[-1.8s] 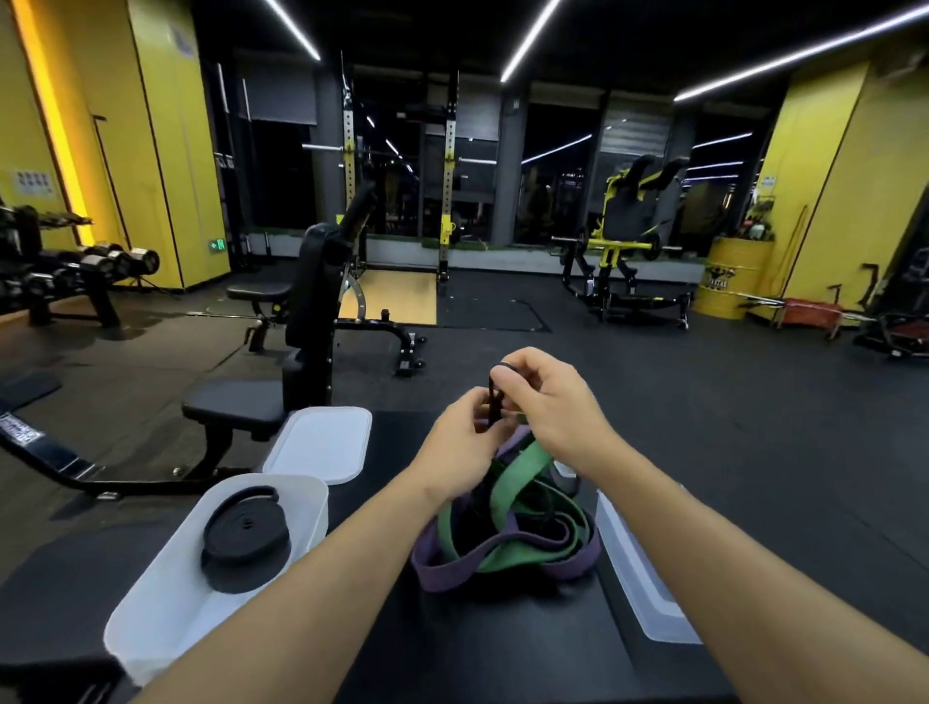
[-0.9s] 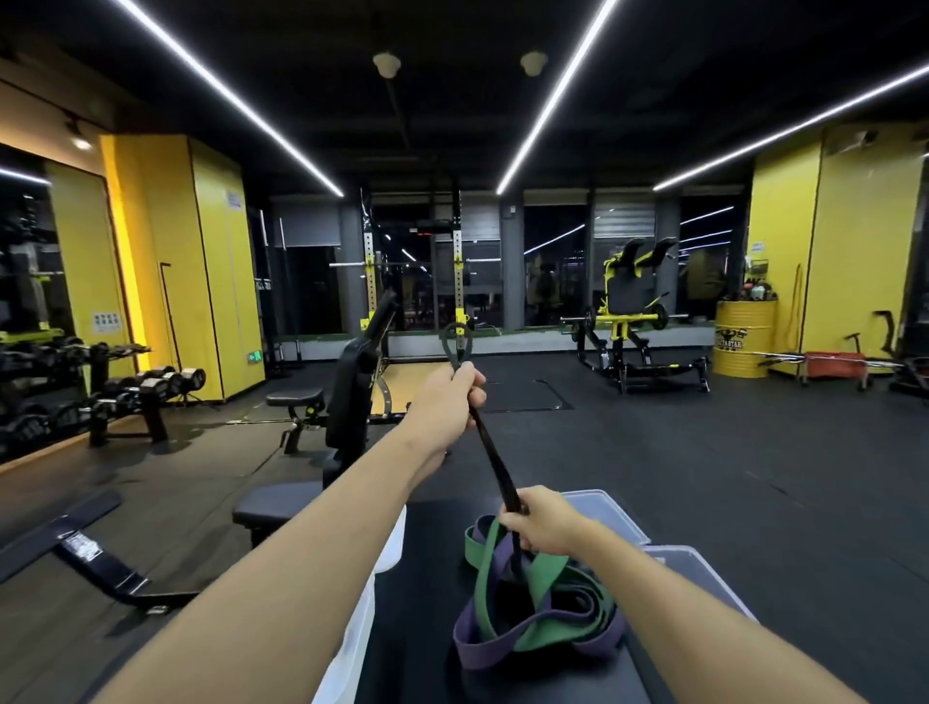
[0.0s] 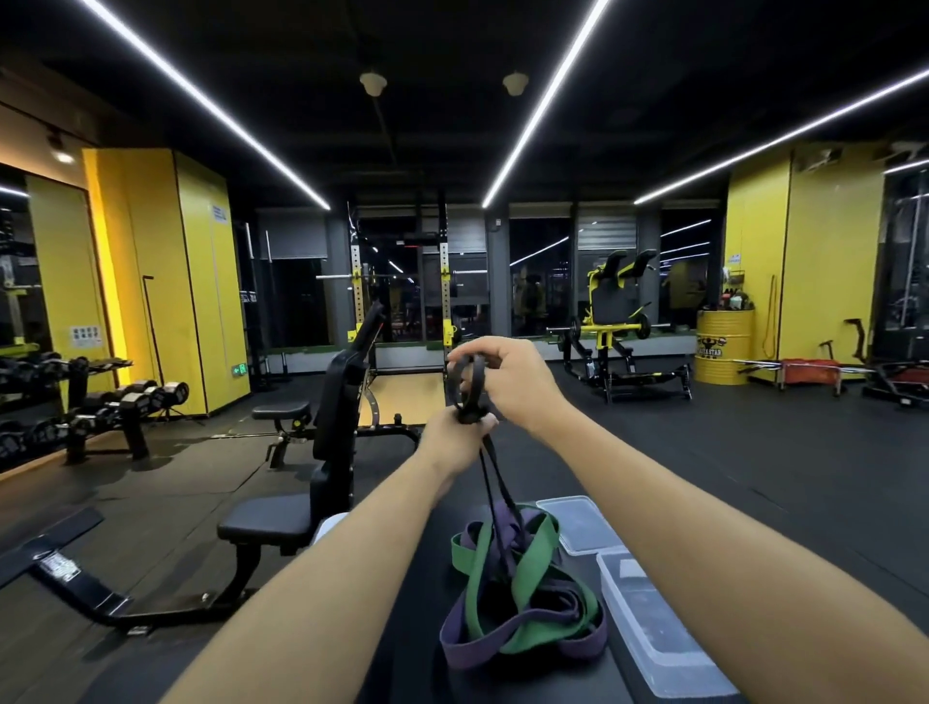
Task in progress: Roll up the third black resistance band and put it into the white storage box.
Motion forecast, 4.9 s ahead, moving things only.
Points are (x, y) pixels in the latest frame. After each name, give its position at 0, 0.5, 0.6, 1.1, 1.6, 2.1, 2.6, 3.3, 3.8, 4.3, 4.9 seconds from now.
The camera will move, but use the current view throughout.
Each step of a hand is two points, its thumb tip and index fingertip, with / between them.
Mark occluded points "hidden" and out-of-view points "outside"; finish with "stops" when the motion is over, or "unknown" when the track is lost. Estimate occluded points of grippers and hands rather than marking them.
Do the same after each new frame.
thin black resistance band: (478, 399) (493, 422) (491, 418) (493, 427) (514, 425) (525, 501) (522, 474) (517, 484) (521, 493) (520, 507) (486, 505)
left hand: (489, 419)/(492, 428) (467, 319)/(482, 350) (450, 333)/(460, 367) (477, 425)/(480, 441) (501, 417)/(508, 433) (476, 434)/(469, 502) (514, 428)/(506, 434) (491, 421)/(506, 431) (473, 422)/(473, 440) (498, 477)/(519, 470) (472, 400)/(491, 398)
right hand: (472, 376)/(449, 360) (477, 490)/(484, 507) (485, 474)/(490, 503) (500, 346)/(493, 362) (494, 359)/(495, 382) (508, 374)/(499, 385) (506, 383)/(500, 381) (497, 372)/(495, 397) (494, 442)/(497, 400) (505, 411)/(503, 409) (502, 392)/(492, 423)

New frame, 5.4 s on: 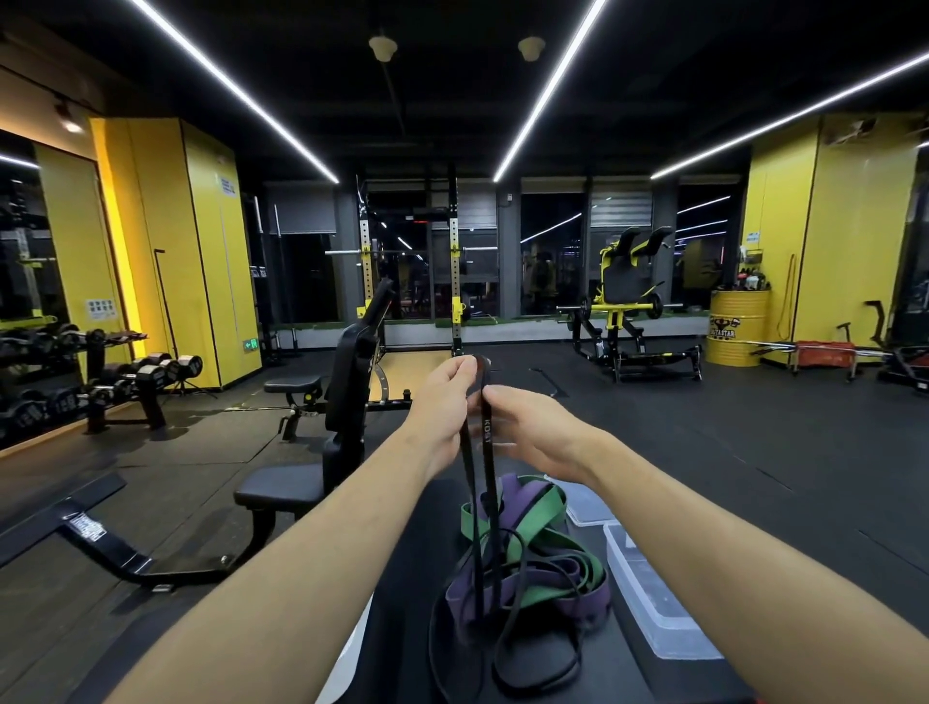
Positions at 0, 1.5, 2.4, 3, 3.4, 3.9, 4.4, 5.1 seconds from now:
thin black resistance band: (489, 479) (497, 486) (466, 462) (490, 469) (500, 480) (460, 376) (471, 356) (449, 370)
left hand: (470, 360)/(493, 365) (454, 366)/(464, 376) (365, 376)/(369, 397) (474, 385)/(475, 408) (482, 401)/(491, 423) (387, 347)/(397, 360) (417, 383)/(425, 400) (460, 380)/(467, 401)
right hand: (483, 390)/(463, 412) (494, 404)/(499, 438) (517, 449)/(539, 483) (471, 380)/(480, 392) (463, 369)/(482, 385) (491, 383)/(494, 418) (492, 378)/(494, 410) (465, 389)/(481, 434)

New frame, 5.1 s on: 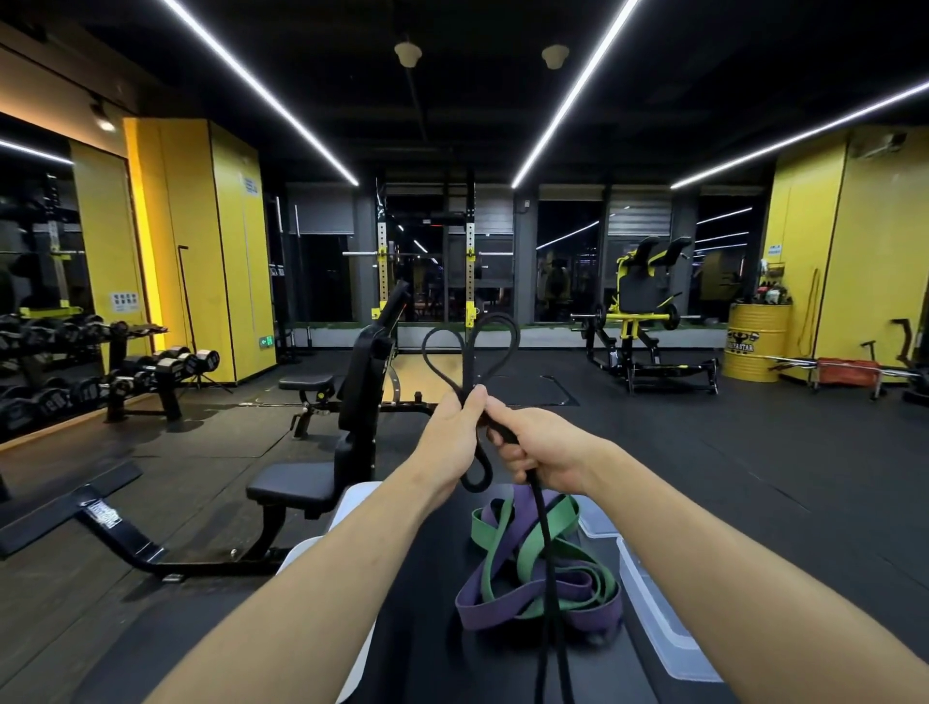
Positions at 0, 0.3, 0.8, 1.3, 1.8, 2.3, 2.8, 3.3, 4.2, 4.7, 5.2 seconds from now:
thin black resistance band: (470, 375) (458, 418) (440, 444) (484, 502) (501, 481) (464, 482) (460, 589) (487, 584) (451, 517) (451, 493) (464, 492)
left hand: (480, 385)/(487, 406) (440, 377)/(452, 397) (373, 380)/(382, 392) (433, 407)/(436, 420) (494, 418)/(500, 439) (453, 473)/(451, 494) (457, 573)/(454, 584) (492, 555)/(499, 574) (445, 514)/(447, 513) (438, 488)/(440, 487) (451, 491)/(457, 461)
right hand: (486, 394)/(501, 440) (485, 420)/(500, 458) (519, 441)/(543, 472) (524, 409)/(542, 440) (512, 390)/(517, 428) (478, 516)/(486, 529) (479, 589)/(480, 616) (508, 574)/(502, 598) (438, 548)/(426, 563) (444, 513)/(432, 524) (452, 516)/(442, 524)

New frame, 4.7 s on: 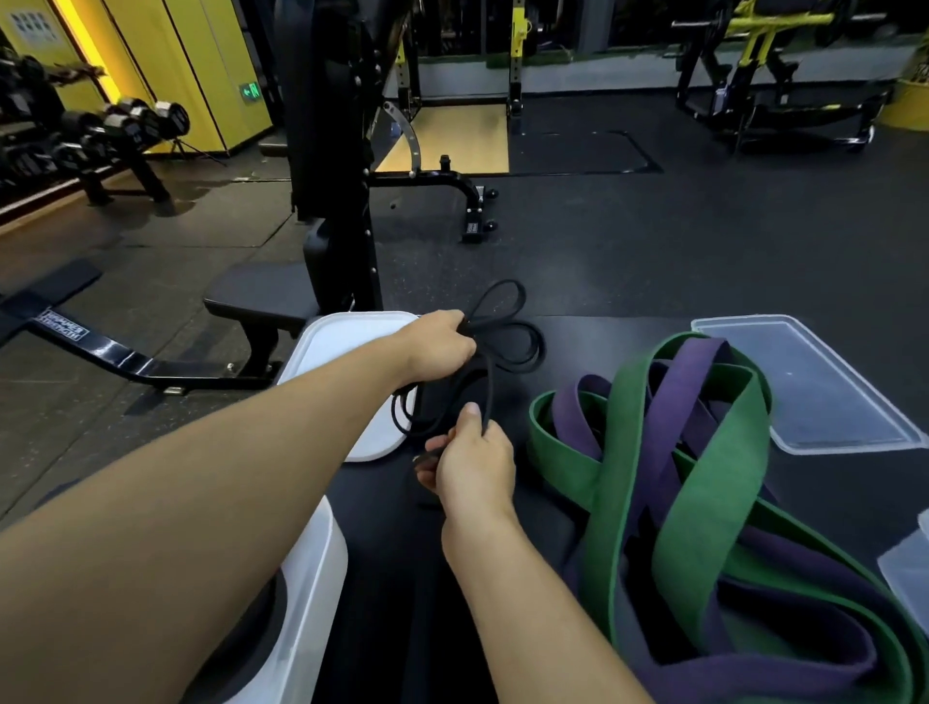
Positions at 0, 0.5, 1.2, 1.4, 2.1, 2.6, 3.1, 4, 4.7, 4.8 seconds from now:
thin black resistance band: (488, 363) (516, 356) (487, 371) (484, 373) (458, 414) (466, 443) (463, 442) (499, 347) (490, 366) (489, 366)
left hand: (462, 347)/(464, 347) (488, 338)/(501, 279) (476, 368)/(447, 382) (494, 418)/(471, 410) (449, 511)/(457, 454) (458, 528)/(470, 492) (448, 534)/(464, 523) (491, 391)/(488, 361) (488, 334)/(484, 292) (484, 338)/(476, 317)
right hand: (473, 408)/(448, 432) (491, 401)/(470, 421) (477, 438)/(452, 465) (453, 488)/(429, 516) (445, 644)/outside (432, 674)/(451, 681) (433, 663)/(436, 581) (421, 470)/(457, 407) (441, 466)/(460, 406) (442, 468)/(461, 407)

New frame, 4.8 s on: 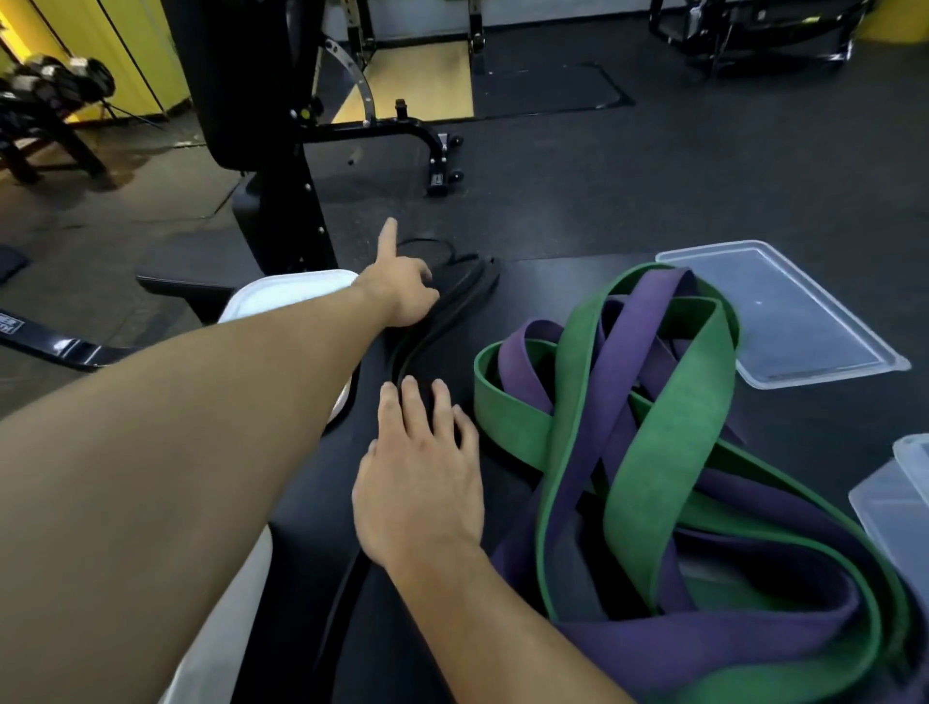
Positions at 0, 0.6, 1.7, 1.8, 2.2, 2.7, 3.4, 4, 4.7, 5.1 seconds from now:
thin black resistance band: (433, 322) (411, 367) (388, 496) (387, 531) (369, 625) (371, 643) (346, 663) (335, 678) stops
left hand: (429, 292)/(422, 269) (435, 324)/(424, 313) (414, 564)/(393, 503) (413, 585)/(388, 526) outside/(416, 672) outside outside outside outside outside
right hand: (378, 439)/(396, 369) (389, 454)/(395, 383) outside outside outside outside outside outside outside outside

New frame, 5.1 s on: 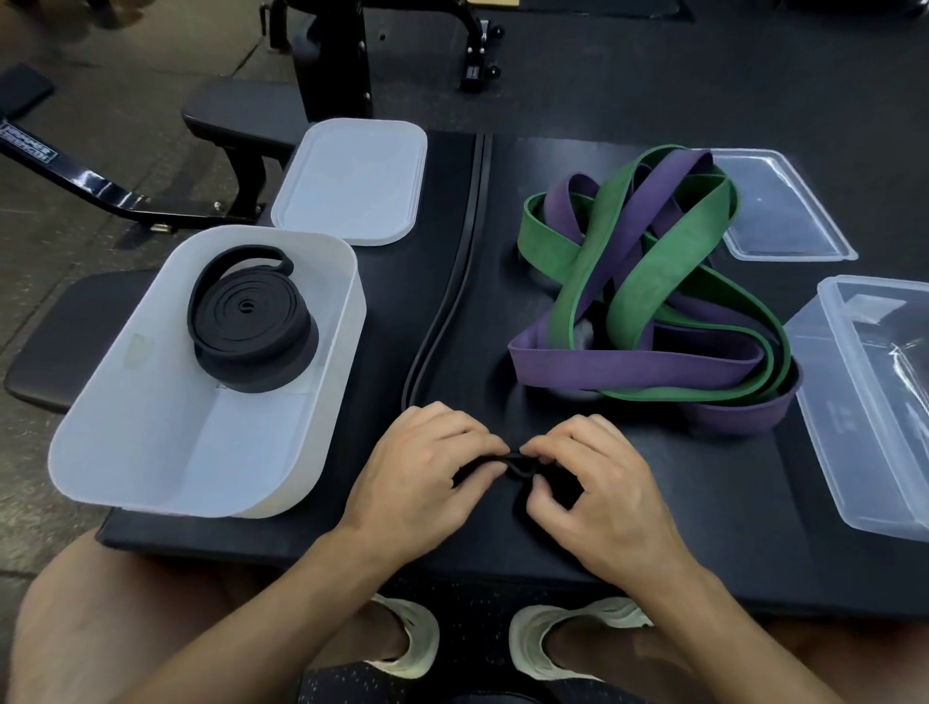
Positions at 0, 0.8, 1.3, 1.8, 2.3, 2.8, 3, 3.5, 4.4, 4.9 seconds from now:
thin black resistance band: (424, 363) (422, 362) (422, 364) (424, 364) (425, 364) (428, 365) (429, 365) (435, 366) (435, 371) (445, 368)
left hand: (501, 461)/(503, 448) (498, 469)/(514, 463) (505, 463)/(510, 431) (506, 470)/(504, 452) (507, 466)/(515, 457) (506, 471)/(513, 462) (505, 468)/(514, 461) (510, 477)/(510, 464) (498, 465)/(508, 463) (502, 472)/(511, 463)
right hand: (539, 473)/(529, 450) (536, 460)/(536, 443) (521, 475)/(524, 453) (535, 457)/(540, 452) (538, 480)/(537, 462) (547, 456)/(541, 451) (550, 475)/(550, 471) (545, 454)/(546, 454) (517, 471)/(543, 452) (521, 475)/(529, 443)

